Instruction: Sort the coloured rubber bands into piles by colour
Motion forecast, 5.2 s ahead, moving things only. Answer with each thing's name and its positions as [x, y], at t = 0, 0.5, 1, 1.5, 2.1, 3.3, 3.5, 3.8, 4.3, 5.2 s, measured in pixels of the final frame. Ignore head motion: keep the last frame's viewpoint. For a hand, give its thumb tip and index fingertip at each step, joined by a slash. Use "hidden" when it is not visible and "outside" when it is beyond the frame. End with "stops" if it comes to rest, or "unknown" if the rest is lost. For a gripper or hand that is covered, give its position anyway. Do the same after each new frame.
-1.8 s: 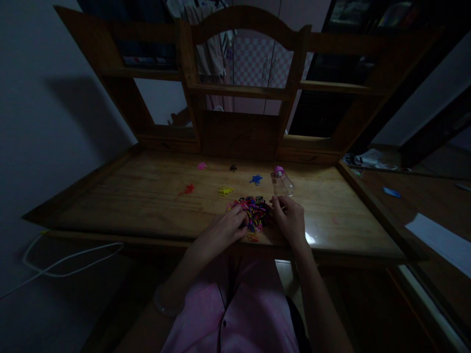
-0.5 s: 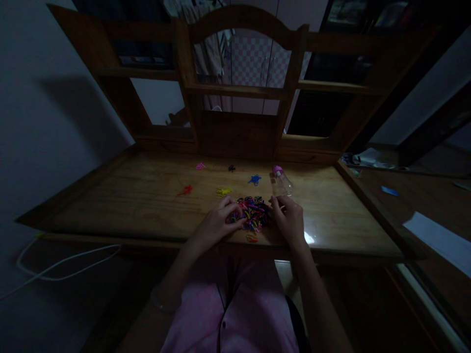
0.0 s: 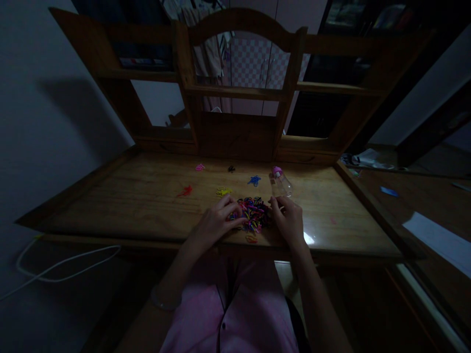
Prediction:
blue rubber band: [245, 218] [254, 178] hidden hidden hidden hidden hidden hidden hidden hidden
pink rubber band: hidden hidden hidden hidden [250, 233] [231, 228] [238, 231] [251, 230] [247, 224] [192, 163]
left hand: [246, 219]/[241, 217] [255, 182]/[252, 180] [247, 184]/[244, 184] [251, 243]/[259, 240] [247, 239]/[250, 242] [229, 233]/[232, 228] [237, 236]/[240, 232] [248, 234]/[250, 227] [243, 226]/[245, 225] [197, 165]/[195, 164]
right hand: [275, 200]/[269, 205] [275, 199]/[270, 205] [275, 199]/[270, 205] [274, 200]/[269, 205] [262, 233]/[256, 230] [260, 227]/[259, 227] [263, 226]/[261, 226] [262, 224]/[262, 224] [252, 227]/[255, 224] [255, 216]/[256, 213]

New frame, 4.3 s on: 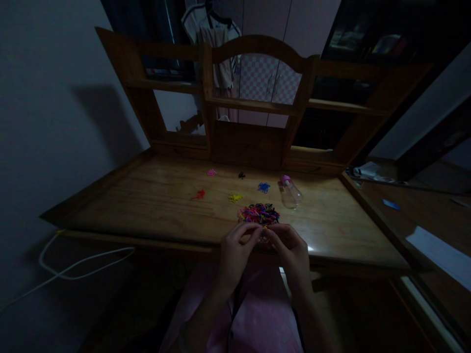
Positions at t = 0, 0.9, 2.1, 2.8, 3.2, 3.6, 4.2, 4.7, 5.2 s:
pink rubber band: [263, 228] [208, 168] hidden hidden hidden hidden hidden hidden hidden
left hand: [261, 230]/[262, 230] [212, 170]/[210, 169] [245, 233]/[244, 213] [249, 228]/[253, 221] [244, 229]/[248, 222] [239, 228]/[244, 223] [243, 225]/[247, 221] [247, 224]/[251, 223] [245, 223]/[243, 223]
right hand: [270, 232]/[271, 229] [272, 221]/[272, 219] [284, 215]/[280, 215] [292, 215]/[285, 216] stops

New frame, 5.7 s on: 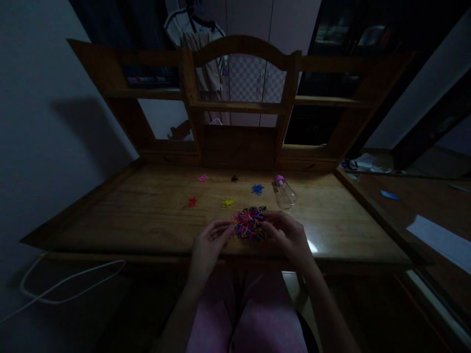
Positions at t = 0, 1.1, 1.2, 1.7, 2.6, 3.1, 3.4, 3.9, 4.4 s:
blue rubber band: [235, 225] [263, 195] stops
left hand: [234, 227]/[231, 224] [228, 238]/[233, 236] [228, 237]/[233, 233] [238, 236]/[238, 237] [234, 235]/[234, 236] stops
right hand: [267, 224]/[262, 215] [267, 194]/[267, 193] [273, 203]/[271, 203] [278, 215]/[276, 210] [270, 214]/[269, 212] [273, 214]/[271, 214] [269, 216]/[268, 213] [268, 215]/[268, 215] [272, 213]/[273, 213]

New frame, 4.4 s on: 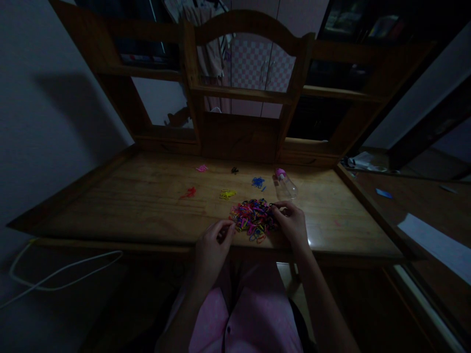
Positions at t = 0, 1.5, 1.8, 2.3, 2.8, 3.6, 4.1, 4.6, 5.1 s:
black rubber band: hidden [266, 207] [267, 207] [269, 204] [241, 167] [233, 170] hidden hidden hidden
right hand: [274, 208]/[273, 208] [267, 209]/[266, 208] [269, 206]/[268, 207] [275, 204]/[273, 204] [240, 166]/[244, 171] [258, 175]/[255, 174] [265, 203]/[261, 198] [268, 198]/[267, 194] [275, 211]/[268, 208]

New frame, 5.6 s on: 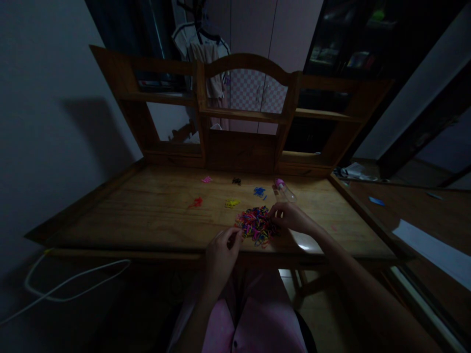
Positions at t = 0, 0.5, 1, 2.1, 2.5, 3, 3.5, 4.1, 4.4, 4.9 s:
black rubber band: [269, 217] [273, 212] [268, 200] hidden hidden hidden hidden hidden hidden hidden
left hand: [240, 233]/[242, 236] [240, 233]/[242, 235] [240, 233]/[242, 235] [241, 232]/[243, 234] [241, 233]/[243, 235] [241, 233]/[243, 235] [241, 233]/[243, 235] [241, 234]/[244, 235] [242, 234]/[244, 235] [244, 225]/[244, 225]
right hand: [275, 219]/[270, 218] [277, 213]/[273, 213] [269, 200]/[268, 197] [267, 200]/[263, 199] [262, 209]/[252, 207] [263, 210]/[254, 211] [264, 209]/[260, 209] [269, 209]/[264, 208] [269, 211]/[265, 210] [263, 214]/[260, 212]

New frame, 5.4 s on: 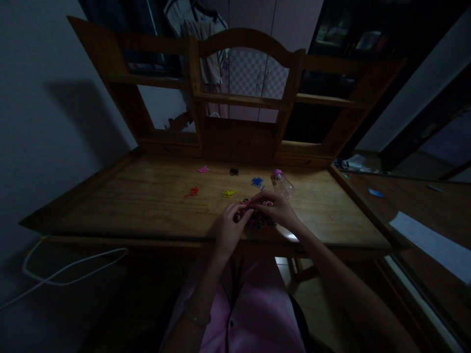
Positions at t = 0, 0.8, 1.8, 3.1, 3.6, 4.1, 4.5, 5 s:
left hand: [252, 211]/[249, 209] [244, 208]/[247, 208] stops
right hand: [253, 205]/[251, 203] [249, 205]/[246, 203] [248, 203]/[249, 201] [279, 193]/[275, 189] [279, 217]/[276, 209] [279, 218]/[277, 216] stops

